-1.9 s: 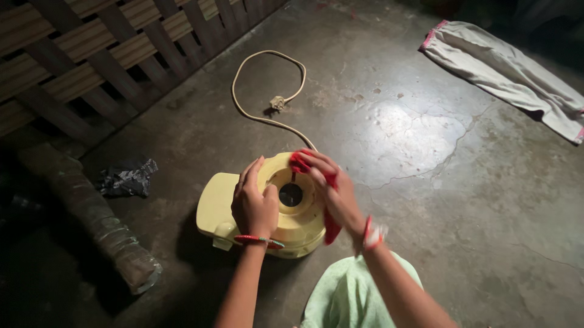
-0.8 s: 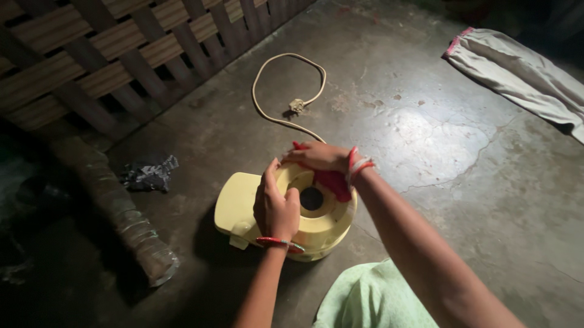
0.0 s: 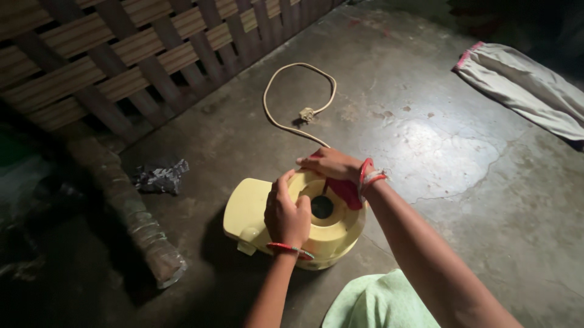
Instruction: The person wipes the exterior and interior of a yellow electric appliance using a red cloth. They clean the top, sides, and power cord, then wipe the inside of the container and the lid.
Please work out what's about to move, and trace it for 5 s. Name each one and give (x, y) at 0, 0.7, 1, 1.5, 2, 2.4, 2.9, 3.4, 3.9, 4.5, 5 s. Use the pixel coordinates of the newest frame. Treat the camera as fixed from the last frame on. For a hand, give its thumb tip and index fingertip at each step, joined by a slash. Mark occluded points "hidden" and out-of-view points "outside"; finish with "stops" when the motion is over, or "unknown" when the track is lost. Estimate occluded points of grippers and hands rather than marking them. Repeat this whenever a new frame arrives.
red cloth: (341, 186) (340, 197) (343, 208) (341, 213) (347, 190) (349, 192) (356, 215) (359, 220) (359, 196) (365, 201) (363, 192)
left hand: (301, 196)/(291, 172) (303, 196)/(286, 173) (302, 198)/(280, 172) (300, 196)/(264, 170) (300, 197)/(260, 171) (302, 196)/(285, 179) (302, 195)/(286, 178) (299, 196)/(283, 178) (300, 193)/(285, 174) (306, 203)/(277, 179) (304, 196)/(276, 171)
right hand: (299, 161)/(309, 175) (293, 162)/(316, 179) (304, 167)/(309, 175) (339, 179)/(334, 171) (339, 154)/(326, 167) (334, 162)/(328, 178) (358, 184)/(348, 182) (366, 196)/(353, 186) (350, 167)/(336, 173) (351, 165)/(332, 177) (349, 161)/(329, 171)

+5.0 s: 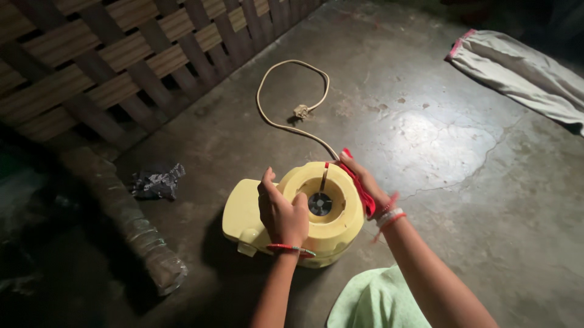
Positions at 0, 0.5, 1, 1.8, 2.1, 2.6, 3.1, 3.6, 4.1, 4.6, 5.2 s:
red cloth: (358, 187) (362, 196) (366, 210) (364, 193) (340, 183) (349, 200) (310, 187) (362, 193) (323, 257) (377, 253) (274, 248)
yellow electric mixer base with cord: (296, 216) (294, 216) (293, 215) (294, 215) (299, 216) (295, 218) (292, 217) (292, 216) (293, 213) (292, 230) (292, 230)
left hand: (298, 193)/(269, 169) (298, 196)/(269, 171) (298, 197)/(270, 171) (299, 195)/(273, 171) (304, 194)/(278, 170) (302, 195)/(285, 177) (298, 193)/(283, 177) (298, 193)/(282, 177) (294, 190)/(278, 174) (277, 211)/(264, 196) (246, 254)/(280, 220)
right hand: (343, 156)/(323, 167) (347, 164)/(328, 169) (369, 181)/(344, 174) (347, 159)/(324, 165) (302, 152)/(300, 167) (321, 168)/(312, 162) (301, 157)/(300, 161) (348, 159)/(327, 168) (346, 238)/(358, 218) (388, 246)/(387, 224) (286, 300)/(278, 245)

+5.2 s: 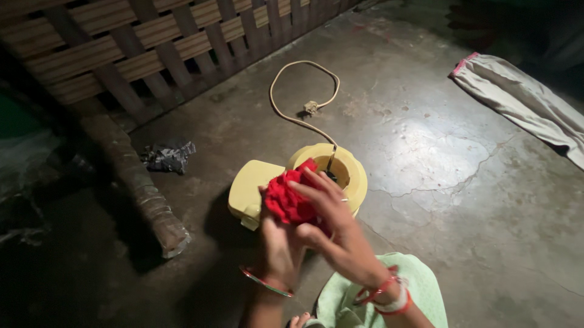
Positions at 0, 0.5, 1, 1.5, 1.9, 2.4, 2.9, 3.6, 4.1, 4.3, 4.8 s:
red cloth: (291, 196) (291, 199) (294, 194) (286, 204) (304, 160) (353, 182) (328, 147) (327, 149) (350, 172) (357, 166) (333, 234)
left hand: (265, 201)/(295, 180) (216, 191)/(246, 171) (215, 201)/(237, 187) (232, 199)/(250, 186) (277, 198)/(264, 182) (319, 185)/(294, 161) (311, 159)/(301, 141) (309, 156)/(300, 141) (306, 158)/(299, 143) (306, 159)/(298, 145) (302, 182)/(311, 173)
right hand: (301, 231)/(297, 189) (310, 229)/(288, 199) (289, 198)/(283, 193) (306, 226)/(289, 221) (309, 155)/(311, 152) (353, 186)/(362, 196) (328, 144)/(336, 146) (329, 146)/(329, 141) (357, 170)/(350, 162) (355, 168)/(346, 162) (332, 235)/(346, 220)

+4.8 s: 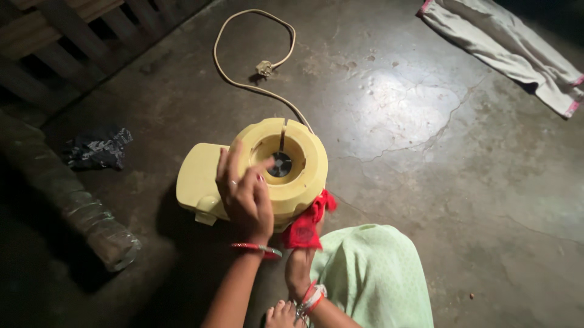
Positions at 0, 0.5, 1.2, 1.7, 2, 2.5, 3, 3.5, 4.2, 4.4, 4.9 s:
red cloth: (308, 223) (337, 140) (336, 136) (325, 208) (339, 147) (317, 217) (341, 153) (297, 231) (230, 230) (227, 202) hidden
yellow electric mixer base with cord: (254, 179) (246, 185) (243, 189) (246, 189) (245, 189) (249, 190) (247, 189) (243, 190) (238, 197) (238, 197) (247, 200)
left hand: (260, 177)/(270, 164) (265, 189)/(267, 183) (266, 192)/(268, 182) (265, 195)/(267, 184) (265, 194)/(269, 185) (267, 197)/(269, 185) (268, 195)/(270, 183) (265, 197)/(269, 182) (218, 226)/(228, 223) (207, 205)/(206, 182) (227, 182)/(236, 167)
right hand: (306, 225)/(321, 204) (312, 152)/(310, 142) (319, 151)/(317, 138) (321, 210)/(322, 196) (326, 158)/(323, 149) (314, 208)/(302, 200) (335, 155)/(322, 150) (285, 232)/(275, 225) (260, 251)/(246, 238) (292, 174)/(282, 167) (290, 189)/(280, 176)

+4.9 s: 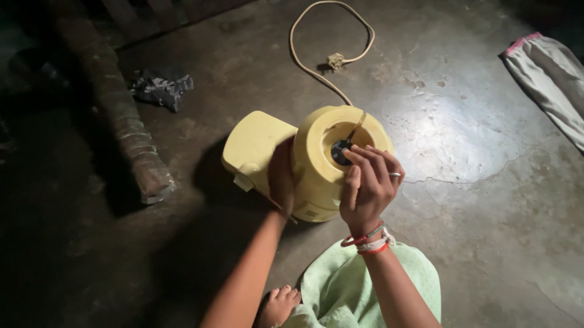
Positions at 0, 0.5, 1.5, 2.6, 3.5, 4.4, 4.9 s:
red cloth: hidden hidden (340, 222) (344, 206) (325, 183) (340, 207) (324, 189)
yellow electric mixer base with cord: (308, 165) (312, 160) (318, 201) (304, 242) (299, 245) (296, 247) (294, 249)
left hand: (284, 145)/(294, 136) (289, 122)/(303, 116) (353, 240)/(364, 224) (346, 240)/(350, 226) (290, 189)/(285, 193) stops
right hand: (355, 167)/(348, 153) (355, 171)/(350, 158) (388, 269)/(390, 215) (359, 234)/(356, 205) (319, 225)/(305, 200) (330, 239)/(332, 200) (318, 190)/(326, 163)

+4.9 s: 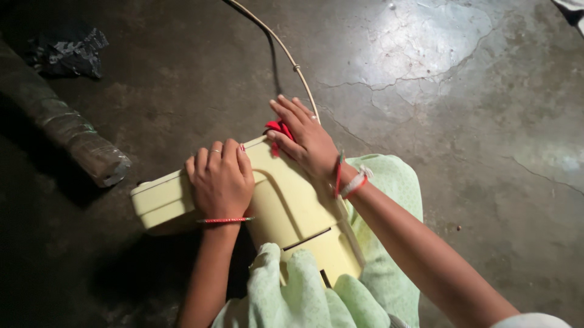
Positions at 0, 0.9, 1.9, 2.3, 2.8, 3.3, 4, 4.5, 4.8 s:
red cloth: (278, 134) (316, 192) (303, 137) (299, 193) (324, 158) (321, 140) (325, 147) (335, 147) (329, 143)
right hand: (271, 138)/(274, 103) (310, 224)/(311, 176) (305, 129)/(293, 118) (298, 216)/(301, 173) (323, 161)/(316, 137) (322, 137)/(315, 131) (326, 141)/(325, 129) (353, 133)/(336, 130) (337, 137)/(329, 126)

